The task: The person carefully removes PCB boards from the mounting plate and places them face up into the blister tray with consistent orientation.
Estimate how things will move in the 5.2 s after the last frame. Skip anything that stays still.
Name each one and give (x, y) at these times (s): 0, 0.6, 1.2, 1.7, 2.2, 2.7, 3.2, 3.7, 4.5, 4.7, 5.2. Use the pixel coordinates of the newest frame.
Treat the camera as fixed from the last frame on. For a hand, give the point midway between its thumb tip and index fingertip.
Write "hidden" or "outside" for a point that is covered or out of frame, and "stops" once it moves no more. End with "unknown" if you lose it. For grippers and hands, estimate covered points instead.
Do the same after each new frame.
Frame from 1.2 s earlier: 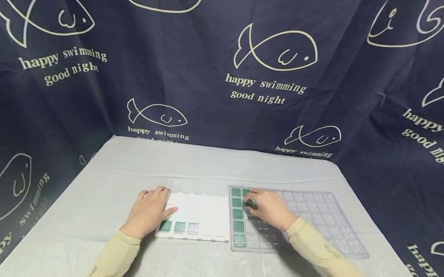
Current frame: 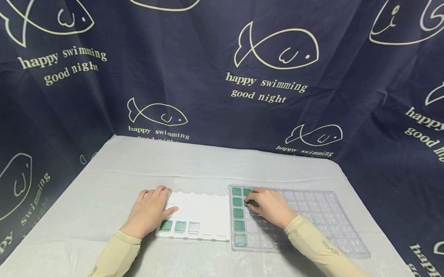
right hand: (251, 205) (253, 204) (252, 205) (246, 202) (222, 210) (199, 227) (196, 232) stops

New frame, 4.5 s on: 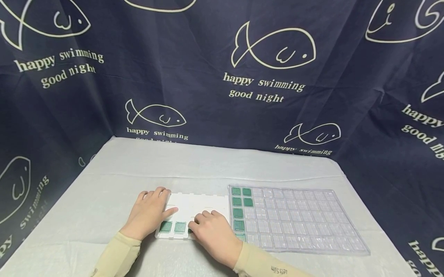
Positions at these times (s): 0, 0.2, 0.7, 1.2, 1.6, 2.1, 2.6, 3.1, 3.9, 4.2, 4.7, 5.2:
small green square PCB: (191, 229) (192, 229) (192, 229) (192, 229) (197, 228) (212, 222) (234, 216) (247, 213) stops
right hand: (196, 233) (196, 232) (196, 232) (197, 232) (203, 230) (217, 224) (236, 219) (249, 216) (254, 219) (253, 219) stops

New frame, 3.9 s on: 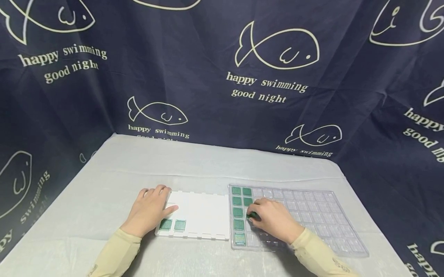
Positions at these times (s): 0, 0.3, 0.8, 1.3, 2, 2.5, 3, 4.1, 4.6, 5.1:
right hand: (253, 219) (253, 219) (253, 217) (252, 216) (251, 215) (253, 213) (253, 213) (240, 213) (215, 215) (191, 225)

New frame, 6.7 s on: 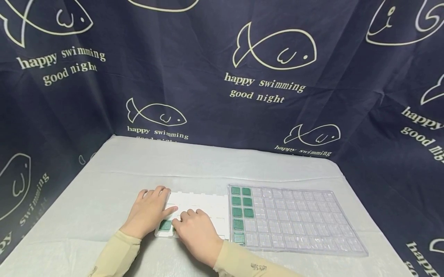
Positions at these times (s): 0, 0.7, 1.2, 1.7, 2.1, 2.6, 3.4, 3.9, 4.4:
small green square PCB: hidden (176, 228) (177, 229) (176, 227) (176, 228) (177, 228) (183, 226) (194, 226) (214, 223)
right hand: (182, 230) (184, 231) (185, 231) (184, 230) (184, 229) (185, 230) (192, 228) (202, 227) (219, 225)

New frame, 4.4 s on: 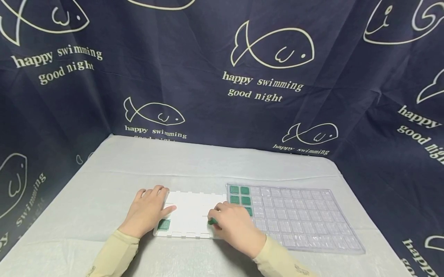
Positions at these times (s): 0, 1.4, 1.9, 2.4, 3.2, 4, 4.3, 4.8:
small green square PCB: (212, 222) (253, 226) (252, 225) (250, 225) stops
right hand: (218, 224) (254, 230) (254, 229) (253, 228) stops

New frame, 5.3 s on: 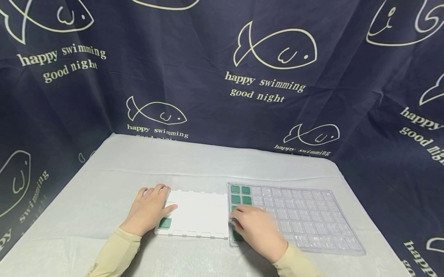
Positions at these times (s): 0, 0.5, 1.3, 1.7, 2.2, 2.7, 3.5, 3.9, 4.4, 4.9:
small green square PCB: (165, 223) (165, 223) (165, 223) (165, 223) (161, 226) (162, 225) (165, 226) (166, 226) (172, 226) (184, 226)
right hand: (236, 223) (198, 224) (173, 230) (170, 227) (169, 226) (169, 225) (170, 228) (172, 229) (179, 229) (191, 229)

